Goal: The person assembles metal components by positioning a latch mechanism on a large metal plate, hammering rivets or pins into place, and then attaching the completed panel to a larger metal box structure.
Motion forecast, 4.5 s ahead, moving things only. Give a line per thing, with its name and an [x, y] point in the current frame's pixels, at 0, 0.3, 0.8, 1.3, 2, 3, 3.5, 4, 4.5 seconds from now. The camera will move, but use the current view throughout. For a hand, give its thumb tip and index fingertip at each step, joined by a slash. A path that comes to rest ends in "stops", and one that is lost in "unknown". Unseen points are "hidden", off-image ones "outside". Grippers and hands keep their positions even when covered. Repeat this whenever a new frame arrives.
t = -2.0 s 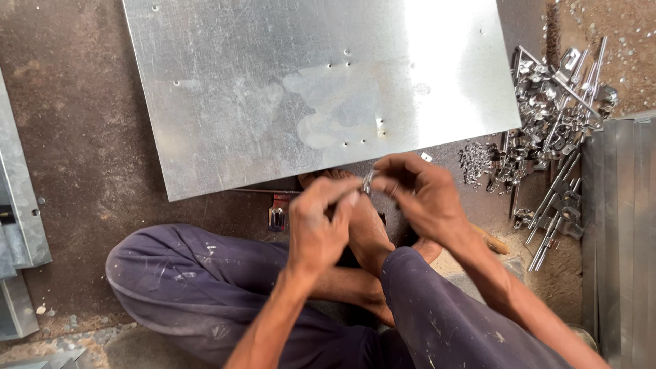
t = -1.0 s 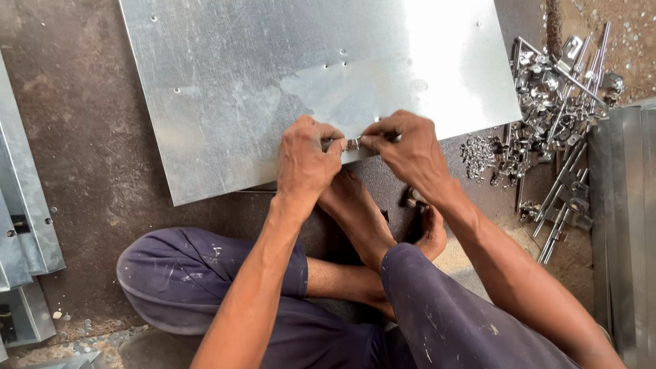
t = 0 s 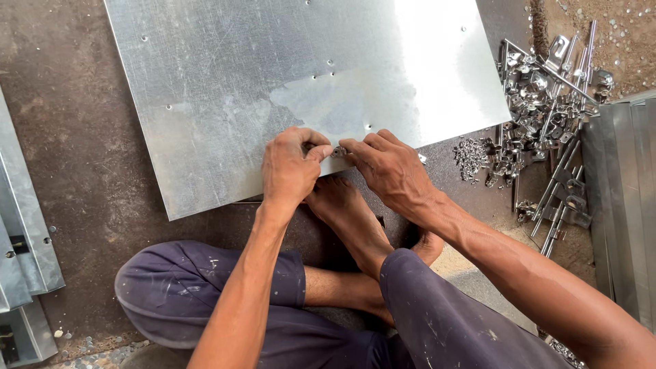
galvanized metal door panel: [305, 74] [305, 74] [305, 74] [305, 74] [305, 74] [305, 74] [308, 63] outside [287, 57]
small steel latch staple bracket: [339, 151] [340, 152] [345, 151] [345, 149] [342, 149] [347, 150] [363, 152] [354, 170] [345, 188]
left hand: [330, 147]/[325, 145] [324, 141]/[326, 128] [318, 141]/[315, 131] [336, 151]/[336, 145] [339, 133]/[342, 134] [340, 165]/[343, 153] [231, 217]/[224, 183] [297, 160]/[307, 144] [329, 142]/[331, 154]
right hand: [352, 160]/[345, 141] [354, 161]/[346, 142] [359, 162]/[351, 138] [356, 161]/[349, 138] [354, 164]/[348, 139] [355, 162]/[352, 137] [358, 150]/[364, 133] [408, 60]/[417, 51] [389, 145]/[347, 137]

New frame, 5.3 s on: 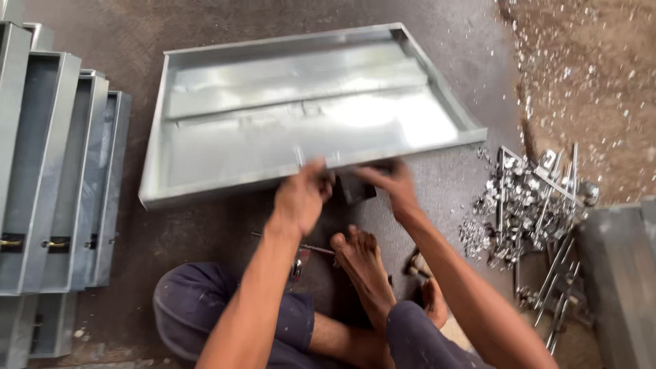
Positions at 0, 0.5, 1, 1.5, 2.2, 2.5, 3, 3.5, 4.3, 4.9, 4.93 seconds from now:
galvanized metal door panel: [302, 115] [303, 126] [301, 123] [302, 136] [303, 139] [310, 129] [328, 111] [345, 113] [348, 107] [363, 114] [363, 114]
wooden-handled hammer: [420, 266] [420, 266] [443, 278] [386, 225] [519, 266] [402, 197] [429, 141] [405, 212] [404, 213] [469, 237] [470, 234]
left hand: [318, 161]/[321, 165] [342, 214]/[339, 208] [334, 213]/[322, 195] [333, 216]/[317, 195] [334, 223]/[322, 203] [330, 215]/[323, 201] [352, 191]/[347, 200] [348, 194]/[336, 181] [348, 193]/[335, 177] [388, 216]/[383, 227] [402, 223]/[399, 226]
right hand: [360, 172]/[367, 156] [417, 193]/[419, 193] [465, 304]/[471, 283] [410, 265]/[415, 279] [432, 277]/[431, 275] [410, 243]/[416, 254] [414, 188]/[427, 189] [423, 253]/[418, 254] [424, 249]/[431, 264] [484, 268]/[497, 281] [483, 265]/[496, 276]

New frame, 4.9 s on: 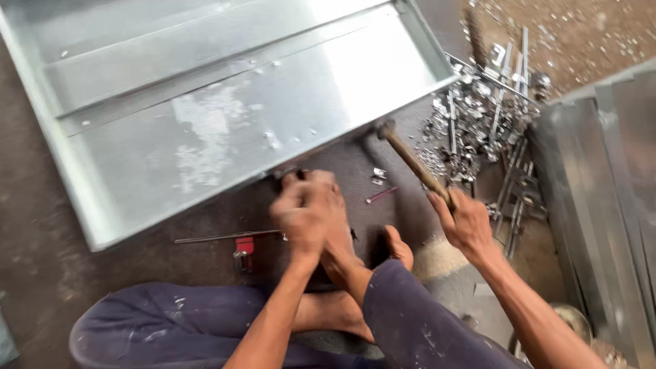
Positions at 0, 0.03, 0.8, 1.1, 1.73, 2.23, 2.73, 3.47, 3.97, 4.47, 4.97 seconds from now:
galvanized metal door panel: [226, 77] [226, 77] [226, 77] [226, 77] [226, 77] [226, 77] [226, 77] [180, 23] [189, 20] [271, 140] [268, 100]
wooden-handled hammer: [415, 166] [415, 162] [385, 156] [385, 156] [385, 156] [385, 156] [385, 156] [385, 156] [385, 156] hidden hidden
small steel bolt guide bracket: [378, 174] [378, 174] [353, 173] [351, 172] [345, 162] [347, 175] [344, 190] outside outside hidden hidden
left hand: [322, 176]/[321, 188] [340, 180]/[338, 182] [352, 182]/[341, 160] [350, 180]/[348, 173] [349, 174]/[347, 169] [340, 182]/[341, 177] [334, 193]/[336, 185] outside outside [267, 181]/[268, 154] [265, 194]/[275, 181]
right hand: [433, 198]/[447, 205] [432, 195]/[445, 201] [405, 154]/[405, 144] [415, 132]/[416, 127] [362, 171]/[363, 160] [365, 188]/[359, 175] [350, 191]/[346, 177] [243, 30]/[242, 3] outside [371, 153]/[334, 156] [317, 175]/[312, 179]

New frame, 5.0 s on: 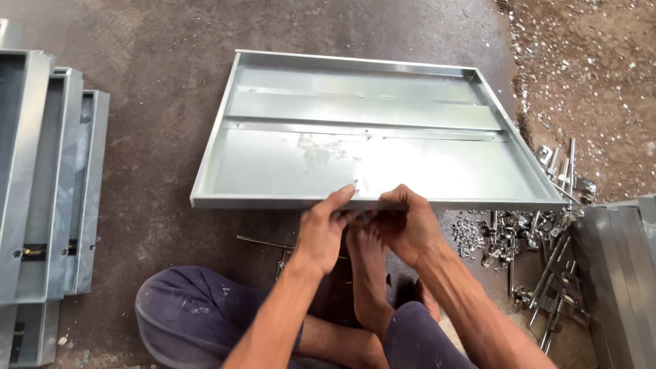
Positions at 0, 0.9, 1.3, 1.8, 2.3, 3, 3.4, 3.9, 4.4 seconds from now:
galvanized metal door panel: [367, 133] [336, 138] [347, 143] [350, 148] [349, 143] [365, 145] [376, 120] [359, 122] [363, 126]
wooden-handled hammer: hidden [437, 239] [440, 269] [388, 220] [388, 223] [452, 240] [464, 238] [464, 238] [438, 220]
left hand: [348, 195]/[354, 192] [353, 228]/[343, 217] [346, 232]/[345, 221] [348, 230]/[347, 221] [344, 227]/[346, 219] [347, 210]/[347, 210] [341, 156]/[350, 167] [330, 184]/[333, 187] [253, 163]/[217, 160]
right hand: [389, 195]/[384, 198] [440, 261]/[455, 255] [459, 314]/[457, 303] [412, 259]/[410, 273] [419, 264]/[422, 277] [468, 273]/[478, 265] [324, 192]/[335, 172] [349, 198]/[361, 175] [414, 230]/[431, 209]

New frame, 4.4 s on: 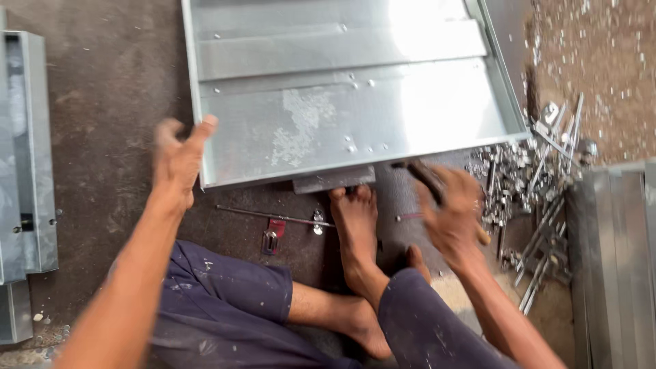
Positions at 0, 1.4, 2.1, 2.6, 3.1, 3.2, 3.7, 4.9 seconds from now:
galvanized metal door panel: [354, 74] [346, 76] [378, 72] [307, 12] [388, 53] [395, 49] [364, 129] [364, 129]
wooden-handled hammer: [441, 195] [405, 178] [446, 202] [457, 219] hidden hidden hidden hidden
sliding bolt rod with hasp: [276, 218] [276, 218] [276, 218] [276, 218] [276, 218] [278, 228] [222, 222] [229, 232]
left hand: [221, 124]/[178, 119] [251, 151]/[221, 146] [284, 189]/[283, 134] [308, 82]/[319, 17] [311, 241]/[317, 225] [310, 238]/[320, 225] [256, 201]/[260, 180] [268, 213]/[267, 205]
right hand: [410, 196]/[430, 173] [392, 243]/[393, 226] [449, 236]/[458, 242] [344, 277]/[341, 263] [468, 172]/[440, 153] [469, 164]/[445, 162] [439, 248]/[434, 259] [507, 140]/[503, 138]

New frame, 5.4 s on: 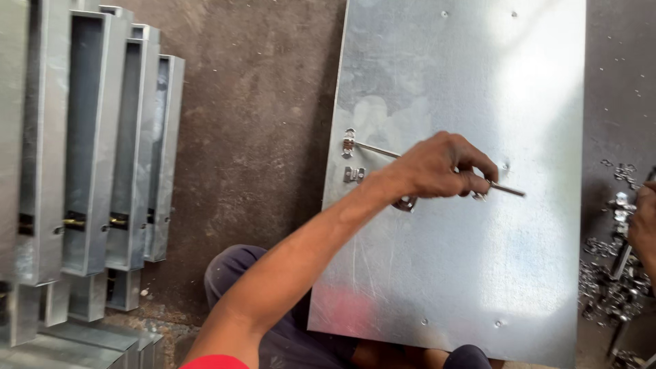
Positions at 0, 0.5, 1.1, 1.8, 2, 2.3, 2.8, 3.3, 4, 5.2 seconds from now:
galvanized metal door panel: [456, 159] [456, 159] [456, 159] [456, 159] [456, 159] [456, 159] [456, 159] [453, 168] [476, 135] [416, 126]
sliding bolt rod with hasp: [430, 167] [398, 137] [402, 147] [402, 140] [398, 141] [399, 141] [407, 144] [445, 132] [495, 268] [452, 238]
left hand: [487, 187]/[494, 180] [421, 147]/[428, 137] [432, 152]/[431, 143] [430, 146]/[433, 138] [430, 141]/[433, 138] [429, 144]/[432, 142] [378, 142]/[362, 116] [387, 231]/[394, 148] [442, 262]/[473, 250] [376, 156]/[399, 149]
right hand: [633, 191]/[632, 184] [579, 144]/[573, 142] [445, 139]/[443, 142] [457, 141]/[451, 134] [445, 151]/[439, 146] [443, 150]/[461, 131] [437, 152]/[440, 134] [480, 147]/[480, 121] [482, 203]/[446, 186] [472, 200]/[448, 186]

